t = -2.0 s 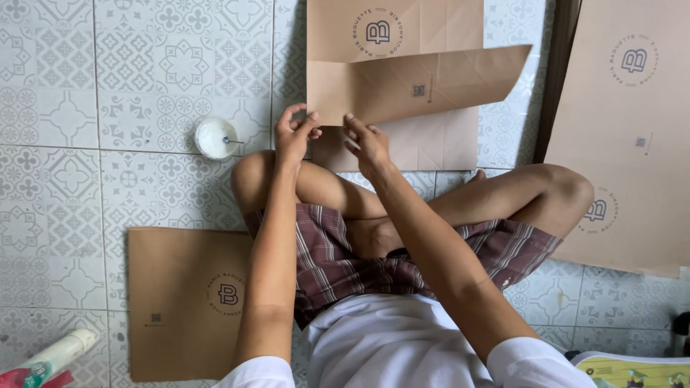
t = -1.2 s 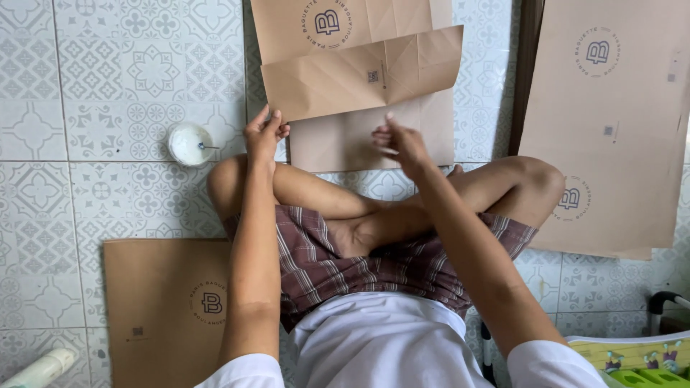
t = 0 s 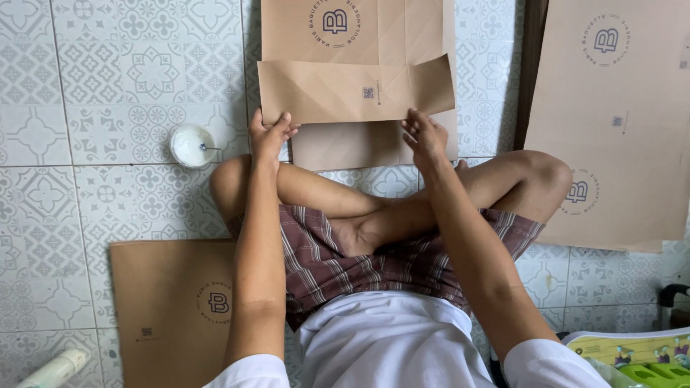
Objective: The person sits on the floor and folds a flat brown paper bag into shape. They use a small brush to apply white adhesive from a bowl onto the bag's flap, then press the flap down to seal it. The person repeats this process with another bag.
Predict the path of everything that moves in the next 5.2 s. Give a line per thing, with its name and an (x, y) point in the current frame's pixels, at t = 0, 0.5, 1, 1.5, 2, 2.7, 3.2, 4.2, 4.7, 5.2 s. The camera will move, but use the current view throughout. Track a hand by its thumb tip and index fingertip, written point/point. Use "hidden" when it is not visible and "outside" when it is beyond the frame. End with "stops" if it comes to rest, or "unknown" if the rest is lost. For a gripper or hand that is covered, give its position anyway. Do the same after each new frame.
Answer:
small glue brush: (210, 148) (210, 148) (210, 148) (210, 148) (210, 148) (210, 148) (210, 148) (222, 134) (221, 136) (209, 136)
white glue bowl: (192, 147) (192, 147) (192, 147) (192, 147) (192, 147) (192, 147) (192, 147) (197, 147) (199, 142) (208, 138)
left hand: (286, 112)/(260, 107) (278, 111)/(268, 104) (277, 116)/(275, 109) (272, 102)/(282, 114) (287, 131)/(289, 106) (312, 141)/(308, 151) (214, 139)/(215, 128) (175, 167)/(170, 161) (177, 164)/(170, 156) (188, 159)/(183, 151)
right hand: (411, 108)/(411, 114) (447, 101)/(444, 110) (460, 107)/(464, 102) (476, 85)/(456, 100) (447, 118)/(451, 101) (413, 145)/(408, 139) (318, 133)/(321, 125) (218, 131)/(223, 137) (221, 132)/(223, 137) (202, 135)/(205, 142)

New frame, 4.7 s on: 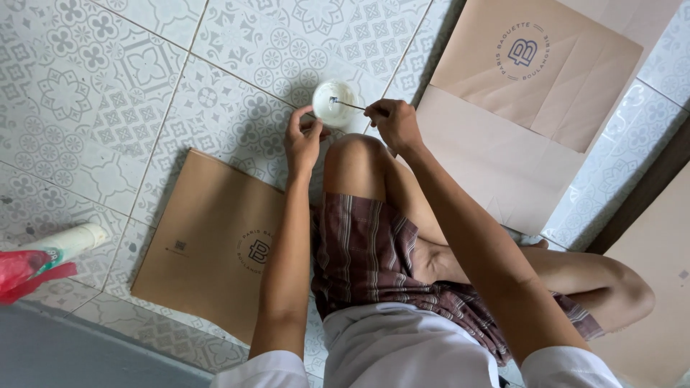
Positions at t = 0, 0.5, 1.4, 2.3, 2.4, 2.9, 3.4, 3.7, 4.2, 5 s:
brown paper bag with logo: (513, 110) (513, 110) (513, 110) (496, 137) (494, 133) (528, 117) (447, 189) (387, 208) (368, 216) (373, 212)
small glue brush: (351, 106) (344, 101) (441, 116) (505, 179) (511, 179) (574, 159) (507, 199) (480, 205) (453, 221) (433, 216)
left hand: (319, 120)/(313, 107) (330, 120)/(327, 110) (362, 116)/(366, 108) (462, 173)/(461, 163) (433, 121)/(422, 96) (491, 72)/(486, 55) (378, 202)/(352, 177) (306, 228)/(281, 206) (277, 242)/(255, 218) (290, 244)/(267, 225)
right hand: (370, 109)/(367, 114) (357, 105)/(354, 112) (456, 132)/(447, 133) (523, 199)/(513, 198) (528, 199)/(518, 198) (580, 180)/(568, 183) (524, 223)/(513, 218) (500, 231)/(490, 227) (475, 245)/(466, 240) (452, 247)/(449, 237)

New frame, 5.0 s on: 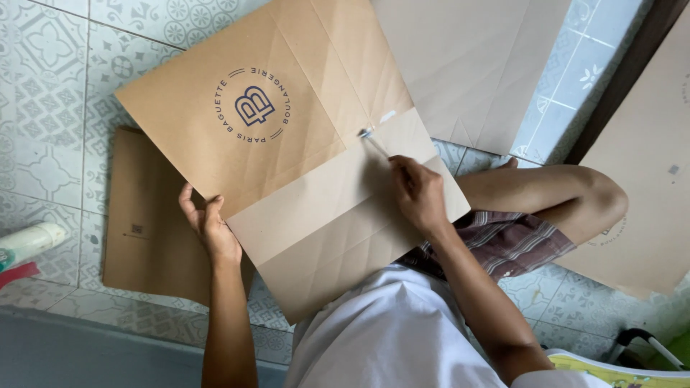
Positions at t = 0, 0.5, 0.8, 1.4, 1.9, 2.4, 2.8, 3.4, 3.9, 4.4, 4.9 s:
brown paper bag with logo: (302, 149) (304, 145) (305, 147) (303, 147) (302, 147) (318, 132) (337, 120) (328, 128) (338, 128) stops
small glue brush: (378, 148) (349, 157) (374, 142) (357, 154) (365, 144) (374, 149) (341, 168) (316, 190) (331, 182) (326, 187) (325, 187)
left hand: (223, 198)/(193, 181) (237, 199)/(208, 187) (238, 203)/(211, 192) (240, 203)/(213, 193) (239, 204)/(211, 193) (273, 178)/(243, 163) (285, 180)/(267, 160) (283, 176)/(268, 150) (286, 177)/(278, 160) stops
right hand: (395, 172)/(389, 162) (370, 176)/(362, 170) (393, 165)/(384, 156) (379, 173)/(371, 166) (386, 165)/(376, 158) (395, 166)/(385, 161) (361, 188)/(355, 180) (340, 207)/(334, 204) (352, 200)/(343, 193) (348, 210)/(337, 199) (347, 208)/(338, 199)

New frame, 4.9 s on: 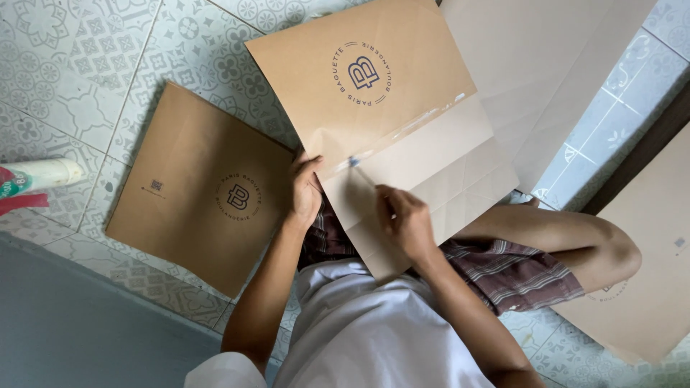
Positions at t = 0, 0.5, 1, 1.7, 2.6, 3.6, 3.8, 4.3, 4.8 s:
brown paper bag with logo: (386, 125) (442, 88) (488, 49) (488, 44) (404, 123) (391, 128) (403, 122) stops
small glue brush: (365, 176) (435, 89) (341, 24) (345, 15) (450, 164) (397, 159) (400, 160) (389, 162) (395, 158)
left hand: (317, 163)/(314, 145) (378, 107)/(378, 81) (405, 27)/(402, 12) (402, 41)/(403, 33) (328, 148)/(321, 123) (321, 155)/(305, 123) (330, 151)/(314, 117) (331, 150)/(314, 116) (342, 129)/(341, 140)
right hand: (381, 200)/(376, 190) (457, 108)/(450, 105) (353, 32)/(355, 27) (363, 21)/(365, 23) (464, 181)/(462, 183) (404, 183)/(404, 180) (409, 182)/(410, 179) (399, 185)/(398, 182) (406, 177)/(404, 172)

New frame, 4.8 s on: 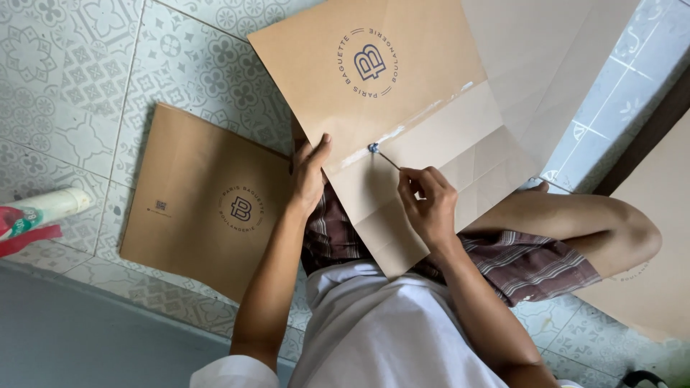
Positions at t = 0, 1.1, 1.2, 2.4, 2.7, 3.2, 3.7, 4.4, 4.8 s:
brown paper bag with logo: (396, 116) (393, 121) (393, 121) (393, 121) (393, 121) (385, 124) (324, 170) (338, 171) (339, 169)
small glue brush: (388, 161) (362, 181) (355, 187) (338, 203) (362, 187) (388, 165) (411, 178) (382, 186) (374, 192)
left hand: (330, 136)/(332, 145) (322, 154)/(324, 158) (322, 154)/(324, 158) (320, 157)/(320, 161) (324, 152)/(325, 155) (317, 150)/(317, 134) (235, 198)/(224, 169) (257, 191)/(253, 181) (254, 191)/(253, 180)
right hand: (402, 179)/(399, 175) (381, 201)/(377, 194) (371, 207)/(366, 201) (360, 218)/(354, 214) (376, 208)/(370, 205) (405, 184)/(401, 179) (430, 196)/(425, 191) (396, 207)/(390, 201) (391, 212)/(386, 207)

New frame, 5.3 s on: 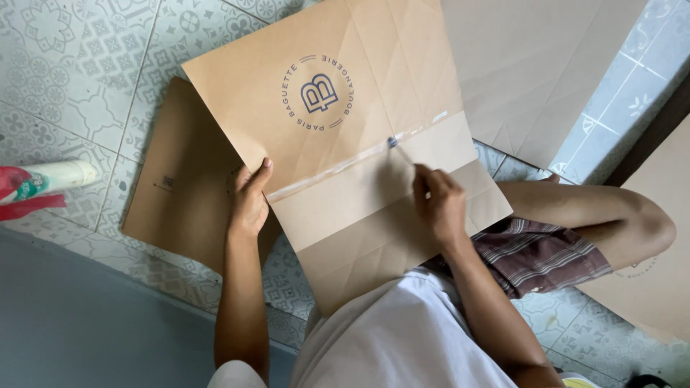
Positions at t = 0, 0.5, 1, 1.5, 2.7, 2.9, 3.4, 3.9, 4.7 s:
brown paper bag with logo: (351, 142) (351, 143) (344, 144) (308, 159) (308, 159) (307, 159) (306, 158) (307, 159) (312, 156)
small glue brush: (404, 155) (419, 145) (441, 139) (429, 148) (430, 148) (430, 149) (428, 147) (420, 146) (446, 143)
left hand: (270, 159)/(267, 149) (268, 158)/(264, 146) (264, 157)/(258, 144) (221, 175)/(217, 162) (218, 173)/(215, 161) (214, 177)/(211, 165) (215, 174)/(212, 163) (219, 173)/(215, 160) (224, 167)/(209, 146)
right hand: (418, 176)/(414, 172) (435, 166)/(428, 160) (454, 156)/(450, 152) (440, 167)/(438, 162) (446, 166)/(441, 161) (443, 167)/(441, 159) (434, 160)/(433, 156) (426, 159)/(428, 158) (452, 158)/(450, 158)

